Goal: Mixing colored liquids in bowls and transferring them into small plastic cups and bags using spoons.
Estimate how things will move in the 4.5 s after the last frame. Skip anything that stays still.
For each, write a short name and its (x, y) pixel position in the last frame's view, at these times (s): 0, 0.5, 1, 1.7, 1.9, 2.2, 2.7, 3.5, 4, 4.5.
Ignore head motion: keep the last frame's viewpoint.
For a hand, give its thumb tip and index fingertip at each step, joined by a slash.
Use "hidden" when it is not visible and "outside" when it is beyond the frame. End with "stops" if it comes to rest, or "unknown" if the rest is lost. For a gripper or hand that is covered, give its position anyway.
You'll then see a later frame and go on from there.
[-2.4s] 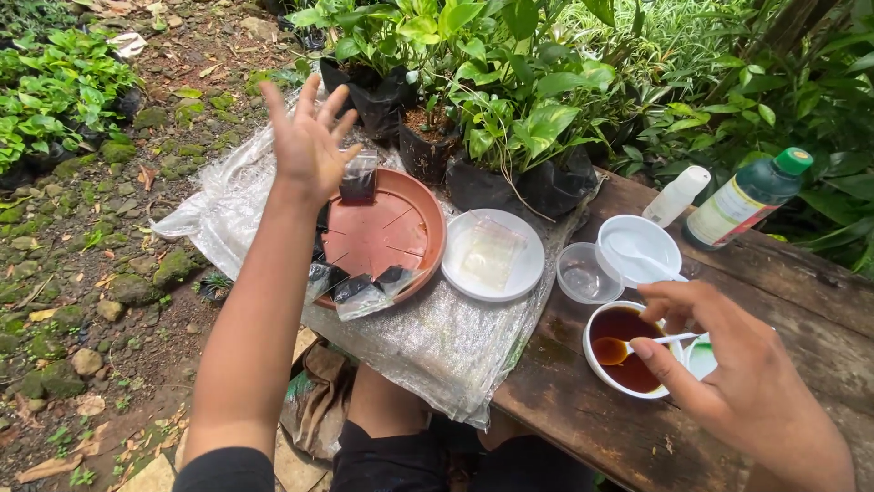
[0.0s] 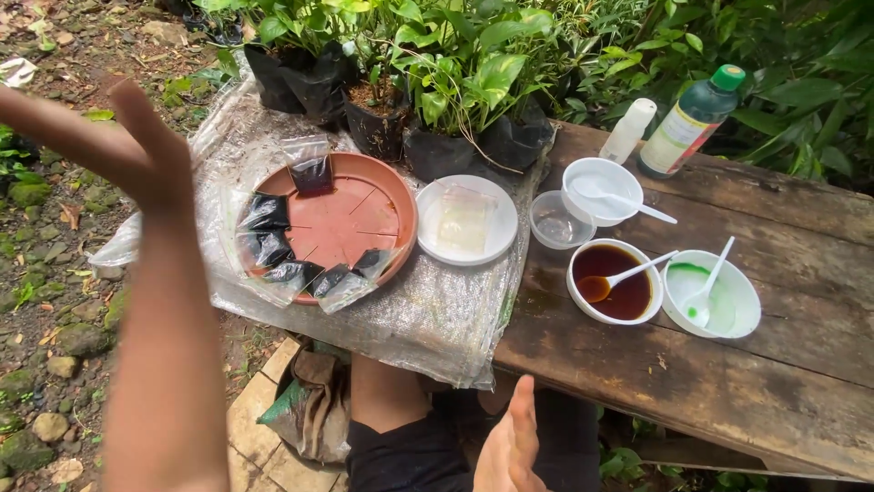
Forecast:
small clear zip bag: (466, 219) (466, 219) (475, 221) (486, 224) (486, 222) (483, 213) (540, 204) (676, 185) (674, 177) (700, 170)
left hand: (118, 95)/outside (155, 135)/(116, 123) (494, 200)/(458, 191) (486, 201)/(460, 191) (479, 202)/(468, 207) (468, 194)/(466, 182) (548, 187)/(558, 137) (712, 180)/(746, 124) (720, 175)/(726, 141) (720, 208)/(692, 157)
right hand: (513, 404)/(528, 417) (664, 472)/(642, 464) (833, 228)/(822, 261) (772, 236)/(790, 242) (770, 234)/(781, 242) (767, 234)/(776, 243) (731, 206)/(746, 207) (712, 213)/(702, 183) (717, 204)/(703, 209) (707, 203)/(700, 216)

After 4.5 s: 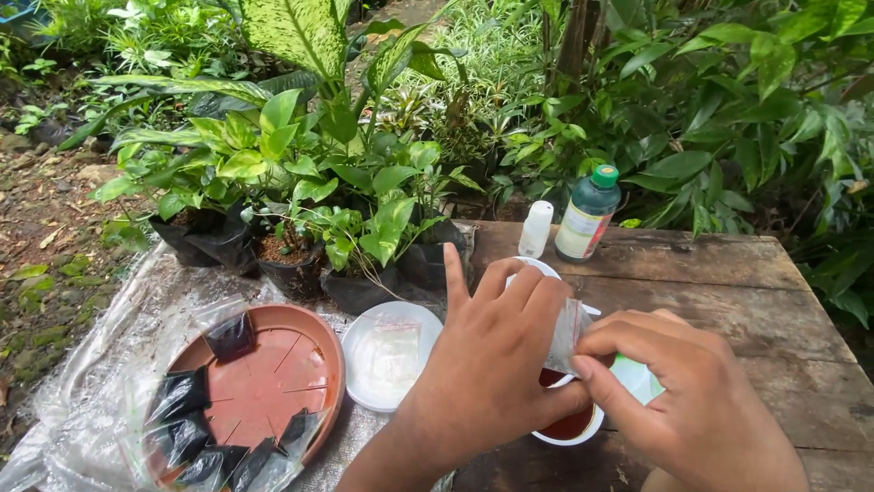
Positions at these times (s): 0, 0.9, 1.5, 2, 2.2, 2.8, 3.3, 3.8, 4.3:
small clear zip bag: (565, 335) (576, 343) (574, 336) (589, 354) (598, 359) (602, 367) (592, 351) (569, 367) (574, 368)
left hand: (592, 375)/(556, 321) (599, 397)/(568, 321) (599, 383)/(582, 270) (609, 382)/(580, 341) (590, 379)/(582, 345) (598, 399)/(584, 354) (601, 382)/(588, 316) (596, 397)/(582, 336) (613, 401)/(591, 334)
right hand: (583, 362)/(583, 372) (624, 371)/(580, 357) (598, 363)/(580, 372) (564, 426)/(593, 408) (557, 439)/(596, 416) (552, 439)/(594, 409) (594, 445)/(603, 405) (582, 457)/(571, 412) (611, 452)/(594, 345)

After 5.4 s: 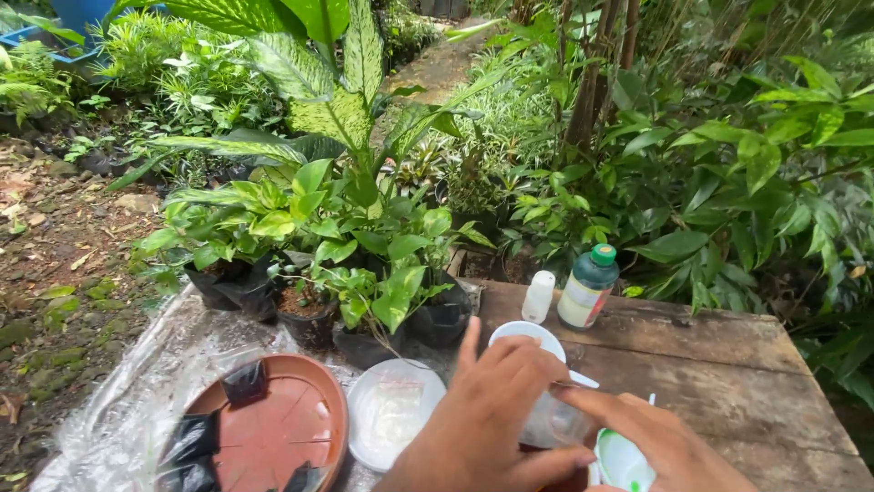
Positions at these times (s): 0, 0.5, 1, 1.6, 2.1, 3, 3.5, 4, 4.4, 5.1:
small clear zip bag: (554, 420) (555, 440) outside outside outside outside (465, 488) outside outside outside
left hand: (586, 458)/(562, 387) (553, 460)/(558, 423) outside/(543, 479) outside outside outside/(465, 491) outside/(471, 464) outside/(465, 483) outside outside
right hand: (587, 486)/(562, 393) outside/(557, 455) outside (548, 446)/(552, 422) (560, 437)/(569, 419) (561, 436)/(582, 436) (557, 438)/(584, 439) (557, 441)/(582, 439) (558, 435)/(567, 418) (542, 449)/(542, 425)

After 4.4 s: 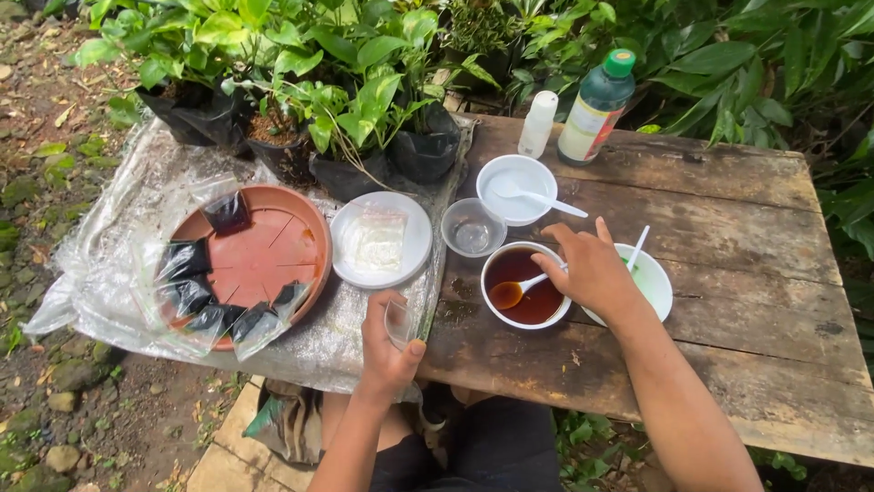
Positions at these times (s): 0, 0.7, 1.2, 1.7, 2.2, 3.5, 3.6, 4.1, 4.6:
small clear zip bag: (400, 323) (408, 330) (416, 327) stops
white plastic spoon, amber-stained: (529, 283) (529, 283) (507, 290) (509, 289) (513, 285) stops
left hand: (422, 346)/(408, 307) (436, 345)/(410, 308) (448, 343)/(417, 304) (447, 350)/(416, 312) (443, 346)/(418, 311) (454, 359)/(421, 311) stops
right hand: (536, 261)/(548, 246) (519, 272)/(522, 253) (518, 278)/(522, 262) (517, 274)/(536, 277) (523, 271)/(546, 278) stops

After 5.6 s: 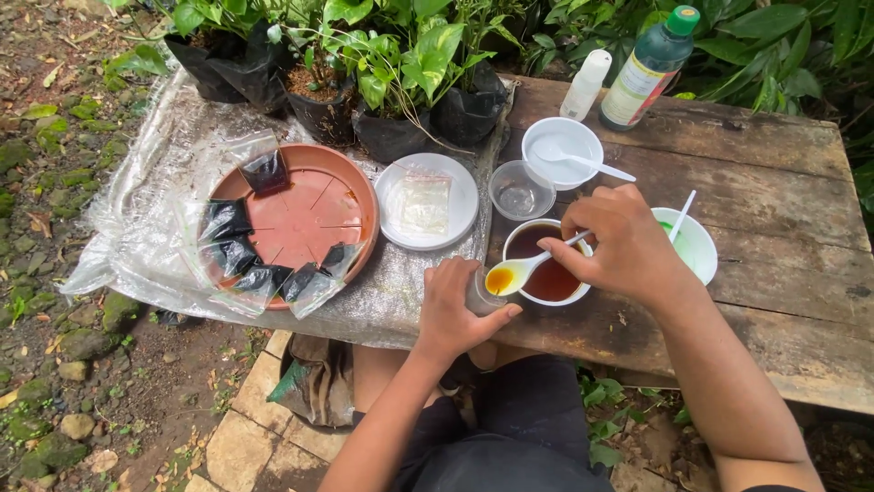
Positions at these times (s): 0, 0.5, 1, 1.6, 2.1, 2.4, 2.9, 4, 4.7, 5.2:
white plastic spoon, amber-stained: (534, 261) (527, 266) (519, 271) (570, 267) (568, 263) (567, 266) (568, 268) (568, 276) (538, 301) (524, 313)
right hand: (549, 241)/(566, 242) (499, 300)/(509, 291) (545, 256)/(537, 258) (612, 280)/(603, 273) (603, 279)/(596, 270) (602, 278)/(594, 271) (608, 279)/(599, 273) (612, 289)/(601, 283) (579, 314)/(567, 305) (545, 333)/(538, 326)

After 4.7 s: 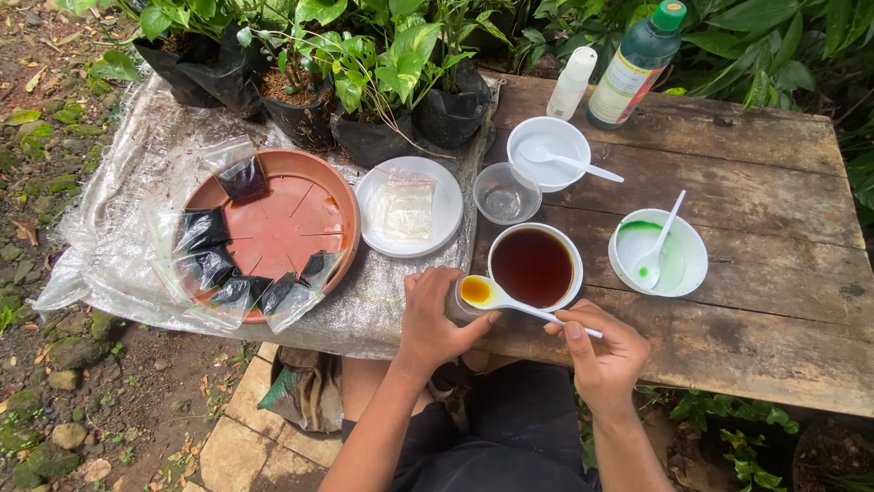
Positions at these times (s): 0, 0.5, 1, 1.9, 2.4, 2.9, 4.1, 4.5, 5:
white plastic spoon, amber-stained: (524, 307) (508, 322) (534, 297) (561, 265) (555, 277) (555, 288) (545, 295) (534, 300) (518, 291)
right hand: (565, 321)/(554, 312) (529, 344)/(523, 335) (587, 299)/(567, 295) (603, 277)/(590, 271) (602, 277)/(583, 278) (604, 282)/(585, 286) (610, 294)/(587, 299) (594, 295)/(572, 303) (567, 271)/(542, 299)

